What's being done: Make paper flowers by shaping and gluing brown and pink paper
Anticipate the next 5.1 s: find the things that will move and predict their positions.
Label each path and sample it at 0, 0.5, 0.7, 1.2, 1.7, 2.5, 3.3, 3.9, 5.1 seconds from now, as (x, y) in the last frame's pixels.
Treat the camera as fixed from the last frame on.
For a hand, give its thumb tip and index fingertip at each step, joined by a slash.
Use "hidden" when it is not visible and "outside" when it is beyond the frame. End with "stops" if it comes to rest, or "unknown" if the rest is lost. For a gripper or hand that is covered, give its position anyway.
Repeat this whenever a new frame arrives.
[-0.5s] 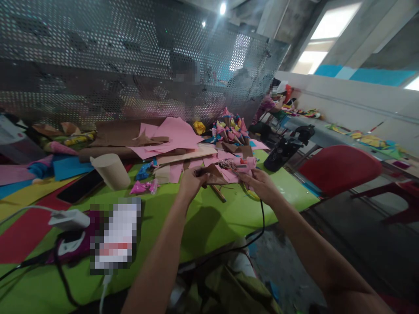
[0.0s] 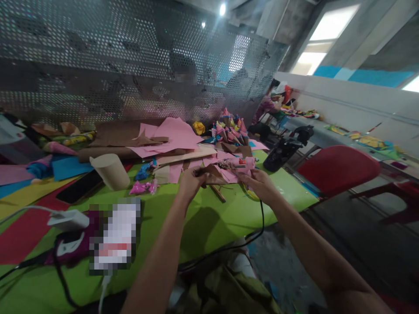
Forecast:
pink hot glue gun: (243, 166) (243, 165) (243, 166) (244, 168) (245, 169) (245, 170) (248, 174) (251, 173) hidden
left hand: (209, 176)/(211, 172) (206, 177)/(210, 172) (207, 175)/(210, 170) (207, 174)/(209, 170) (208, 173)/(208, 169) (207, 171)/(206, 168) (206, 170)/(205, 164) stops
right hand: (236, 173)/(240, 180) (235, 173)/(243, 182) (235, 174)/(247, 184) (236, 175)/(248, 185) (236, 177)/(251, 187) (237, 178)/(253, 187) (240, 180)/(256, 189) (242, 181)/(255, 189) unknown

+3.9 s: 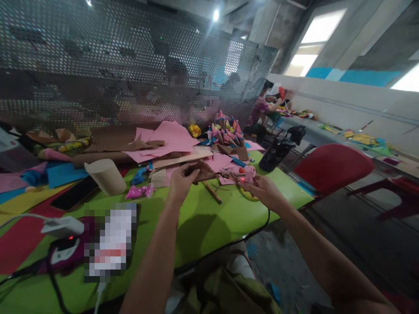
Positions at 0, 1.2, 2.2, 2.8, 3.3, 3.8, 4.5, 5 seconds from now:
pink hot glue gun: (245, 174) hidden (278, 165) (279, 180) stops

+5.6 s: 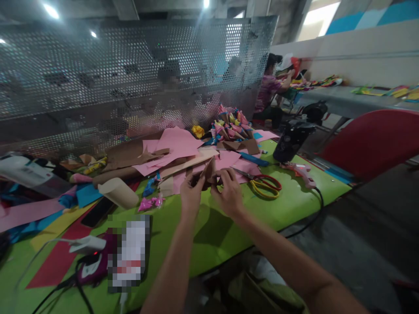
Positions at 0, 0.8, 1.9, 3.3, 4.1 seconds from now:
right hand: (216, 185)/(212, 180) (217, 177)/(214, 178) (220, 177)/(215, 178) (217, 181)/(212, 179) (228, 169)/(230, 161)

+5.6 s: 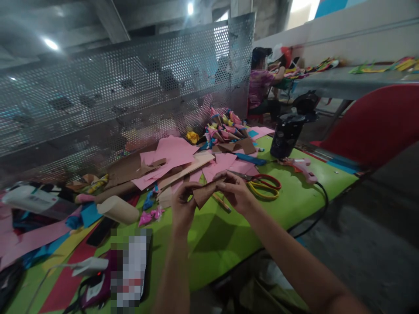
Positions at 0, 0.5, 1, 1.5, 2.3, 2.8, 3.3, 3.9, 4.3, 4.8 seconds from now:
folded brown paper cone: (206, 192) (202, 196) (204, 197) (205, 196) (209, 189) (212, 193) (210, 202) (209, 204) (211, 199) (211, 199)
left hand: (201, 194)/(199, 188) (209, 193)/(207, 187) (211, 193)/(208, 189) (210, 192)/(209, 185) (207, 194)/(212, 178) (205, 187)/(207, 184) (205, 187)/(206, 187) (200, 186)/(202, 189) (204, 188)/(203, 189) (204, 189)/(202, 190)
right hand: (216, 187)/(216, 179) (215, 190)/(215, 183) (215, 191)/(215, 181) (214, 189)/(214, 178) (213, 184)/(214, 185) (213, 187)/(215, 187) (208, 196)/(209, 195) (207, 199)/(208, 198) (209, 194)/(211, 194) (209, 194)/(210, 194)

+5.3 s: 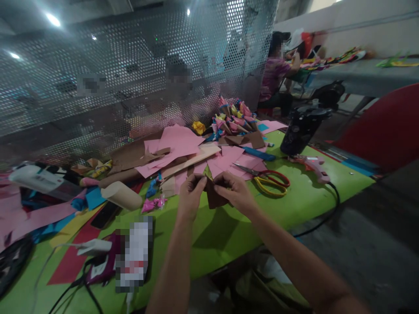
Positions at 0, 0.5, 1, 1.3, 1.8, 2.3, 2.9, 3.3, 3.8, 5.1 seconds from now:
folded brown paper cone: (215, 194) (213, 195) (214, 190) (215, 189) (215, 187) (215, 183) (212, 179) (214, 176) (214, 177) (210, 186)
left hand: (208, 178)/(207, 181) (206, 178)/(204, 180) (209, 179)/(206, 182) (211, 182)/(208, 184) (213, 184)/(211, 184) (215, 185)/(214, 185) (216, 185)/(214, 184) (218, 187)/(216, 187) (218, 191)/(215, 186) (208, 176)/(206, 181)
right hand: (214, 187)/(214, 189) (213, 188)/(213, 189) (213, 183)/(216, 187) (214, 182)/(217, 187) (214, 180)/(218, 186) (216, 177)/(220, 184) (215, 179)/(220, 185) (217, 176)/(222, 184) (217, 176)/(222, 184) (211, 184)/(217, 190)

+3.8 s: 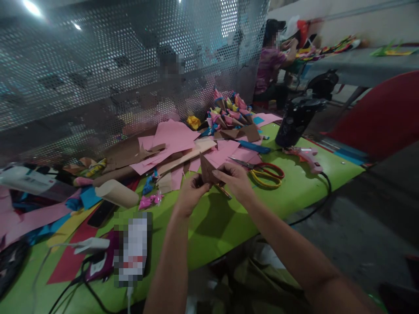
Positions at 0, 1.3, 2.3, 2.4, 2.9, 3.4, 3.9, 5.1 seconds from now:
folded brown paper cone: (209, 172) (205, 181) (204, 181) (203, 179) (197, 181) (197, 184) (199, 180) (197, 171)
left hand: (214, 185)/(211, 181) (203, 171)/(202, 176) (202, 173)/(201, 175) (202, 172)/(201, 175) (191, 170)/(191, 173) (187, 169)/(188, 174) (195, 170)/(193, 175) (199, 171)/(199, 173)
right hand: (212, 171)/(218, 178) (206, 179)/(213, 185) (206, 180)/(212, 185) (206, 180)/(212, 185) (201, 179)/(205, 182) (198, 180)/(202, 182) (201, 177)/(205, 180) (201, 172)/(209, 178)

